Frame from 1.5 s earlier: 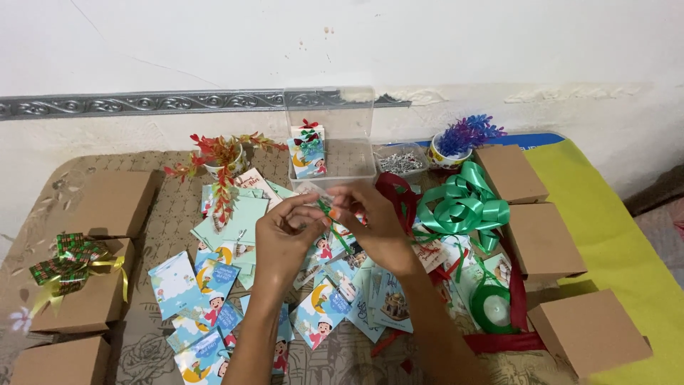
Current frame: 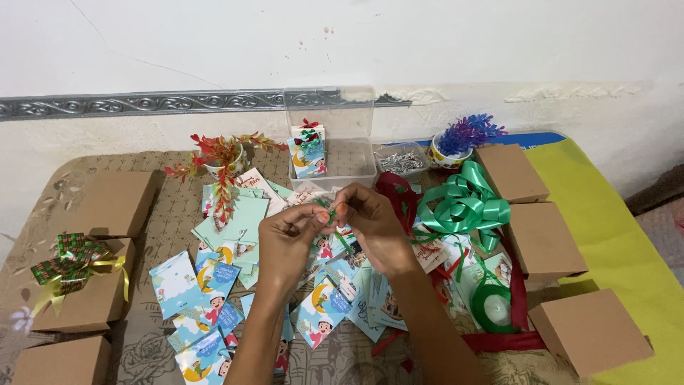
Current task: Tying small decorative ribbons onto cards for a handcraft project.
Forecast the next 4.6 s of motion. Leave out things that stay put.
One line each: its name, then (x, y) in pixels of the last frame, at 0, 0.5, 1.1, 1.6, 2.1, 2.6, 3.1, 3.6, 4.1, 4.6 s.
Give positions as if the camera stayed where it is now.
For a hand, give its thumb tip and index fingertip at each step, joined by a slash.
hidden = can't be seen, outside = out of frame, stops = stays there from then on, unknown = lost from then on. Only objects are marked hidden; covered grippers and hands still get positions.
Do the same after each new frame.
left hand: (326, 213)/(330, 211) (325, 214)/(331, 212) (333, 218)/(332, 205) (328, 217)/(318, 197) (332, 226)/(323, 197) (323, 219)/(314, 193) (323, 218)/(314, 192) (321, 218)/(313, 192) (320, 213)/(319, 200) (331, 220)/(325, 216)
right hand: (338, 204)/(336, 208) (339, 205)/(337, 208) (338, 202)/(334, 201) (334, 208)/(332, 194) (332, 210)/(330, 212) (330, 214)/(328, 209) (330, 217)/(329, 191) (329, 215)/(326, 194) (330, 210)/(327, 204) (337, 208)/(337, 191)

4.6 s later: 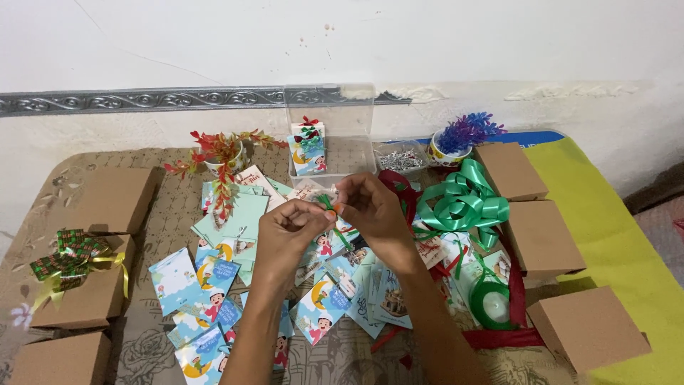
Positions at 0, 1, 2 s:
left hand: (332, 216)/(326, 213) (331, 216)/(316, 186) (324, 215)/(320, 189)
right hand: (338, 204)/(338, 187) (335, 214)/(338, 186) (339, 215)/(351, 197)

